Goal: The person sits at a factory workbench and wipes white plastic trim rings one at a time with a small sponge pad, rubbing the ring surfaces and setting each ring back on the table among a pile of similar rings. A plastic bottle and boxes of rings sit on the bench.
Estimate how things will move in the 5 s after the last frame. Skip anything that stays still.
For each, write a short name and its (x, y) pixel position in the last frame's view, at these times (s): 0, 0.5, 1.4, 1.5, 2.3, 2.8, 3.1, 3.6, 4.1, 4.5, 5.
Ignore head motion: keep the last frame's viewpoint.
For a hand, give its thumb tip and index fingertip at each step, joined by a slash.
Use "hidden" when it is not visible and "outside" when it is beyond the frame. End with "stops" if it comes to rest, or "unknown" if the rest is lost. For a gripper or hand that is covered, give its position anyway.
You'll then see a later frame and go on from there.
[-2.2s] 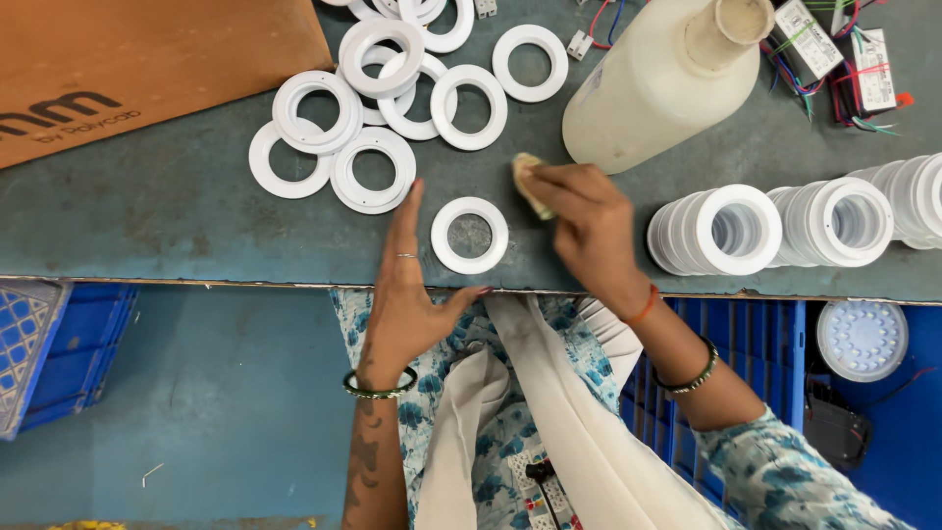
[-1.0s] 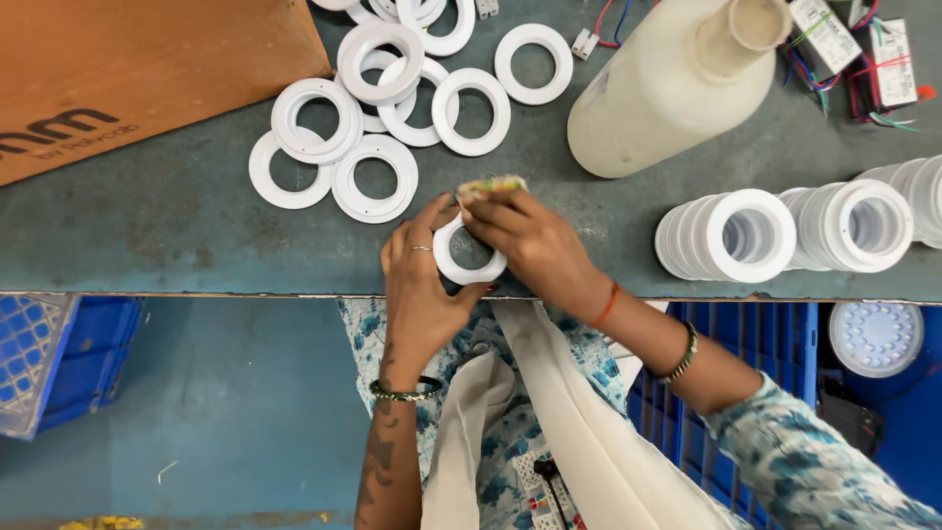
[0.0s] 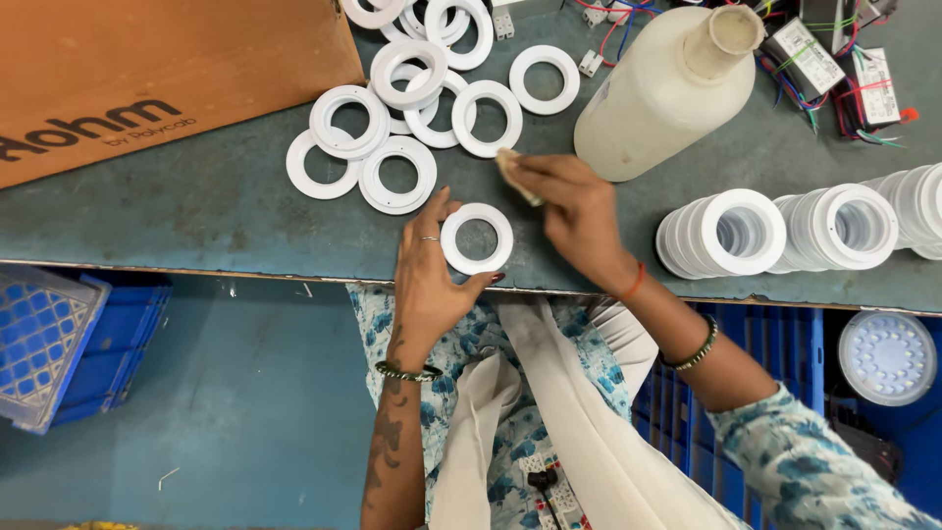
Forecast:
white plastic trim ring: (477, 238) (462, 246) (472, 262) (468, 269) (451, 267) (465, 273) (444, 268) (444, 270) (447, 278) (413, 269) (442, 275)
small tan and green sponge pad: (517, 175) (511, 233) (451, 268) (456, 273) (479, 270) (456, 279) (460, 268) (467, 249) (462, 245) (448, 271) (456, 265)
left hand: (498, 274)/(443, 188) (498, 276)/(424, 211) (394, 258)/(473, 212) (391, 260)/(475, 218) (405, 244)/(442, 203) (418, 237)/(462, 227) (404, 243)/(436, 217) (383, 251)/(436, 210) (374, 236)/(451, 205) (348, 253)/(400, 214) (387, 240)/(432, 206)
right hand: (553, 195)/(511, 164) (548, 249)/(507, 217) (467, 310)/(438, 272) (478, 327)/(438, 296) (511, 301)/(467, 272) (490, 322)/(448, 315) (475, 290)/(443, 259) (467, 294)/(435, 261) (478, 301)/(451, 287) (494, 319)/(441, 285) (479, 314)/(426, 289)

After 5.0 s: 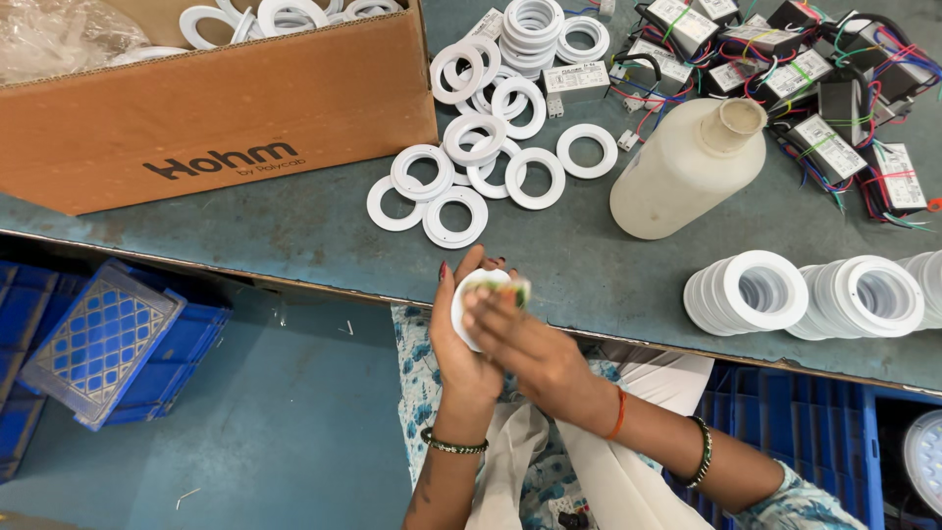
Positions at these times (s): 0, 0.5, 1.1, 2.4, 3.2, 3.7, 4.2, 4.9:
white plastic trim ring: (483, 309) (488, 316) (490, 315) (485, 325) (479, 311) (483, 307) (445, 275) (431, 216)
small tan and green sponge pad: (497, 297) (493, 308) (487, 313) (490, 332) (522, 316) (530, 286) (561, 305) (563, 271)
left hand: (439, 273)/(480, 248) (452, 275)/(488, 256) (460, 274)/(498, 261) (461, 278)/(494, 265) (446, 266)/(479, 245) (432, 277)/(479, 245) (349, 263)/(421, 203) (370, 202)/(395, 156)
right hand: (513, 346)/(469, 314) (516, 360)/(474, 339) (507, 362)/(467, 345) (513, 380)/(474, 372) (543, 360)/(499, 328) (523, 337)/(500, 296) (582, 303)/(562, 279) (574, 263)/(566, 238)

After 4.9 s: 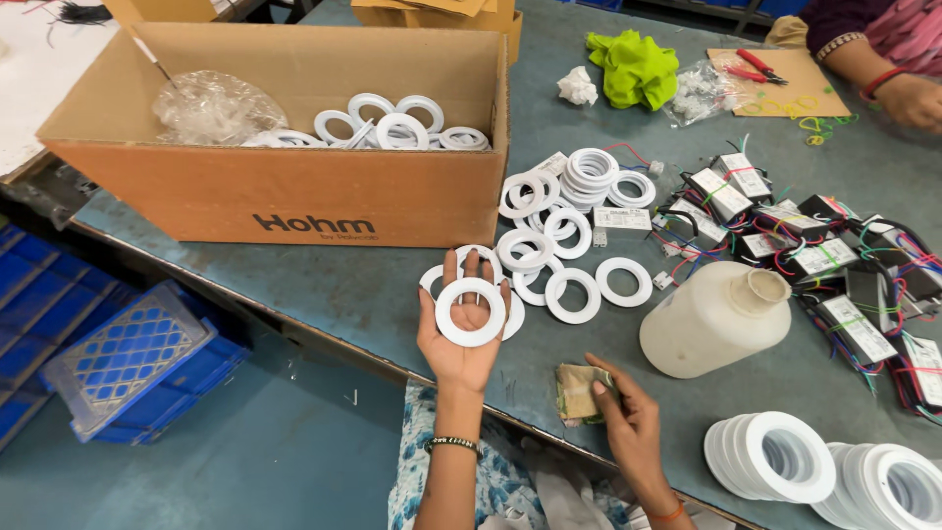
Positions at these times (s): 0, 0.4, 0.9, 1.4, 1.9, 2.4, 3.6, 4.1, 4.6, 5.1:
white plastic trim ring: (469, 312) (478, 277) (480, 285) (480, 284) (478, 290) (490, 293) (514, 313) (490, 297) (508, 311) (502, 311)
left hand: (420, 288)/(451, 254) (448, 256)/(465, 243) (440, 259)/(474, 242) (418, 259)/(479, 218) (442, 270)/(475, 225) (454, 270)/(496, 234) (439, 262)/(549, 252) (423, 271)/(479, 235) (474, 263)/(520, 246) (482, 268)/(514, 251)
right hand: (596, 388)/(591, 361) (594, 391)/(589, 363) (595, 397)/(590, 370) (594, 397)/(589, 369) (592, 397)/(589, 369) (594, 398)/(591, 370) (602, 395)/(614, 360) (600, 394)/(612, 361) (536, 384)/(558, 341) (501, 349)/(537, 301)

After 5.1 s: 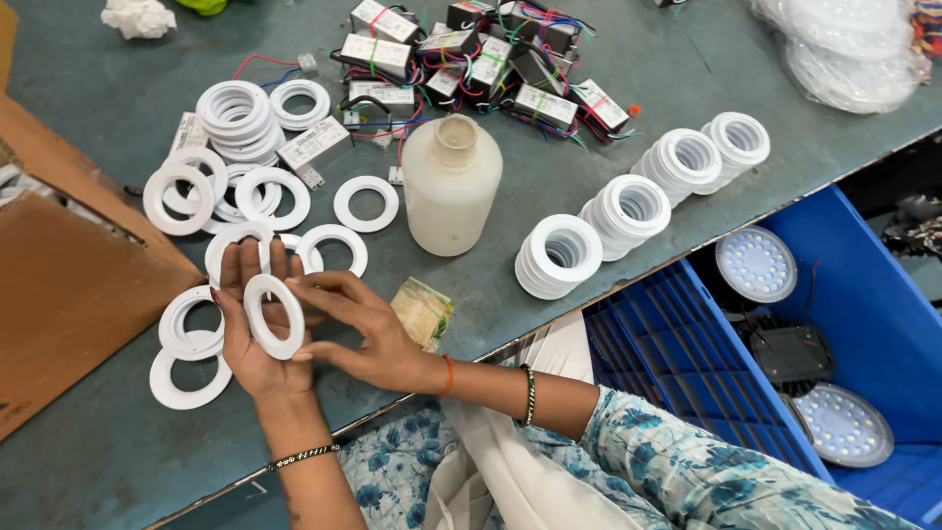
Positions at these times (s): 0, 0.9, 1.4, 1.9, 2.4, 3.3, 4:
white plastic trim ring: (274, 317) (513, 279) (576, 237) (569, 246) stops
left hand: (212, 295)/(231, 248) (219, 291)/(284, 242) (221, 292)/(280, 243) stops
right hand: (304, 354)/(293, 283) (515, 342)/(507, 230) (580, 274)/(551, 209) (576, 285)/(542, 221) (589, 346)/(569, 277) (528, 394)/(521, 368) (527, 394)/(519, 364)

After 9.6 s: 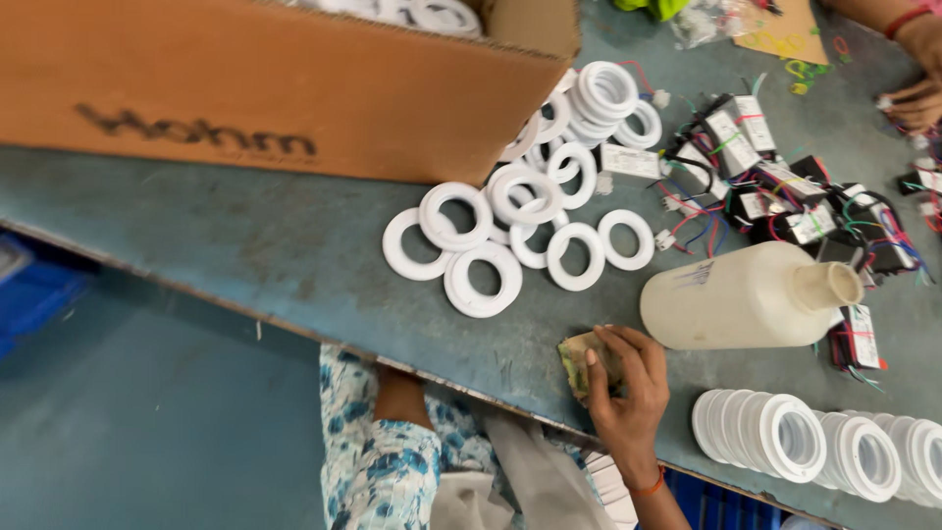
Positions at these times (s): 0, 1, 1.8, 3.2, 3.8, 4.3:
small tan and green sponge pad: (589, 365) (604, 353) stops
left hand: (408, 286)/(388, 269) (358, 255)/(346, 267) (440, 291)/(436, 287) (444, 346)/(423, 291) (444, 311)/(377, 276) (472, 355)/(465, 328)
right hand: (595, 352)/(602, 330) (620, 332)/(620, 318) (612, 337)/(613, 328) (617, 337)/(613, 340) stops

